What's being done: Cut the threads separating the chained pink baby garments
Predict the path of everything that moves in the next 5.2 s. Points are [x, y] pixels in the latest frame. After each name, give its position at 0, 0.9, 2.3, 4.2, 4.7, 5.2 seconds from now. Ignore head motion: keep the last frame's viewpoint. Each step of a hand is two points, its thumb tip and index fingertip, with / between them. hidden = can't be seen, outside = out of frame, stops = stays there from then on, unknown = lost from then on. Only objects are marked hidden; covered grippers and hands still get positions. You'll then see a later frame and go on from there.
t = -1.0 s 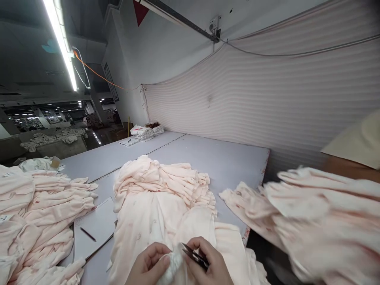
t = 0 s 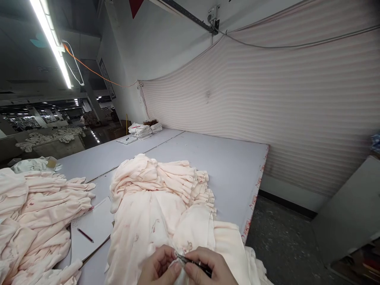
black thread snips: [195, 264] [199, 254] [210, 211] [193, 259] [199, 260] outside
pale pink baby garment: [175, 253] [179, 251] [193, 228] [163, 254] [168, 260] [174, 270]
left hand: [180, 262]/[179, 261] [186, 250]/[189, 252] [193, 229]/[191, 218] [177, 250]/[179, 254] [176, 268]/[177, 268] [162, 257]/[164, 261]
right hand: [186, 265]/[180, 261] [197, 261]/[190, 248] [210, 217]/[206, 214] [182, 259]/[179, 253] [188, 267]/[185, 258] outside/[197, 279]

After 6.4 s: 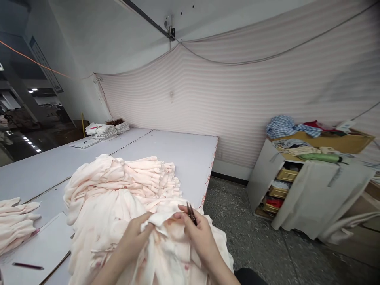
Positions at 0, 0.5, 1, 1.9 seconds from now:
black thread snips: [192, 215] [202, 230] [189, 226] [170, 220]
pale pink baby garment: [163, 241] [149, 237] [136, 241] [132, 247]
left hand: [156, 221]/[162, 221] [122, 209]/[126, 206] [93, 230]/[95, 225] [135, 256]/[140, 240]
right hand: [183, 213]/[178, 211] [187, 227]/[184, 229] unknown

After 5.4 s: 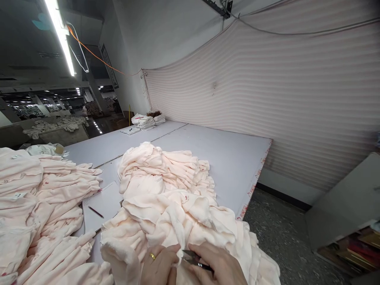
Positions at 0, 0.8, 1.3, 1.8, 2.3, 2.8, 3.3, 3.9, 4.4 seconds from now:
black thread snips: [196, 260] [204, 235] [200, 250] [223, 240] [221, 227] [228, 244] [220, 246] [218, 247] [208, 250]
pale pink baby garment: [166, 237] [170, 232] [175, 227] [180, 222] [177, 213] [184, 223] [183, 224] [182, 224] [176, 226]
left hand: [166, 260]/[177, 265] [188, 248]/[186, 252] unknown
right hand: [192, 261]/[186, 256] [194, 233]/[194, 238] [191, 248]/[189, 253] [211, 230]/[210, 238] [214, 227]/[211, 229] [221, 248]/[213, 235] [209, 245]/[201, 242] [206, 247]/[198, 241] [203, 245]/[197, 233]

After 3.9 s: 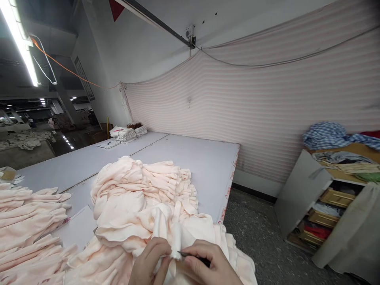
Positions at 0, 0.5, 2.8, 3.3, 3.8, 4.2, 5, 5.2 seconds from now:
black thread snips: [195, 257] [186, 263] [217, 223] [190, 205] [196, 210] [195, 218] [196, 217] [200, 214]
pale pink baby garment: [160, 241] [154, 245] hidden [140, 234] [155, 215] [157, 219] stops
left hand: [166, 254]/[171, 259] [169, 245]/[171, 259] unknown
right hand: [184, 260]/[177, 256] [181, 259]/[175, 248] [211, 219]/[209, 223] [186, 205]/[187, 207] [192, 212]/[190, 210] [191, 217]/[189, 214] [190, 215]/[186, 214] [190, 217]/[189, 208]

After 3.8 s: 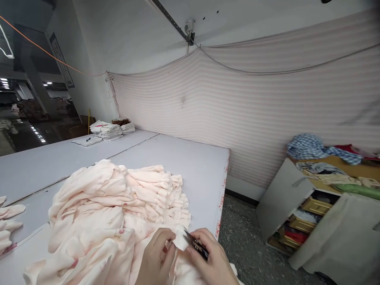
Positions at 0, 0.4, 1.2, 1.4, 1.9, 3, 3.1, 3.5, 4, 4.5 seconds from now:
black thread snips: [197, 245] [196, 258] [198, 258] [202, 251] [198, 277] outside outside outside outside outside
pale pink baby garment: [140, 255] [143, 263] [144, 267] [145, 270] [146, 275] outside outside outside outside outside
left hand: [173, 243]/[178, 245] [177, 248]/[178, 253] [180, 254]/[174, 258] [181, 255]/[176, 261] [173, 260]/[172, 256] outside outside/[183, 284] unknown
right hand: [191, 247]/[188, 243] [191, 258]/[186, 250] [189, 257]/[183, 251] [189, 257]/[186, 241] [185, 270]/[182, 263] outside outside outside outside outside

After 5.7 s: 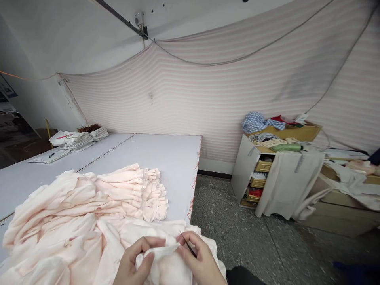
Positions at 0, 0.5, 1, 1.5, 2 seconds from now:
black thread snips: [190, 248] [182, 273] [176, 257] [180, 266] outside
pale pink baby garment: [140, 257] [126, 271] [125, 278] [124, 281] outside
left hand: [154, 249]/[150, 261] [157, 255]/[158, 267] [158, 270]/[160, 274] [164, 283]/[159, 267] outside
right hand: [181, 247]/[180, 248] [169, 268]/[166, 260] [165, 260]/[166, 265] [161, 280]/[159, 260] outside

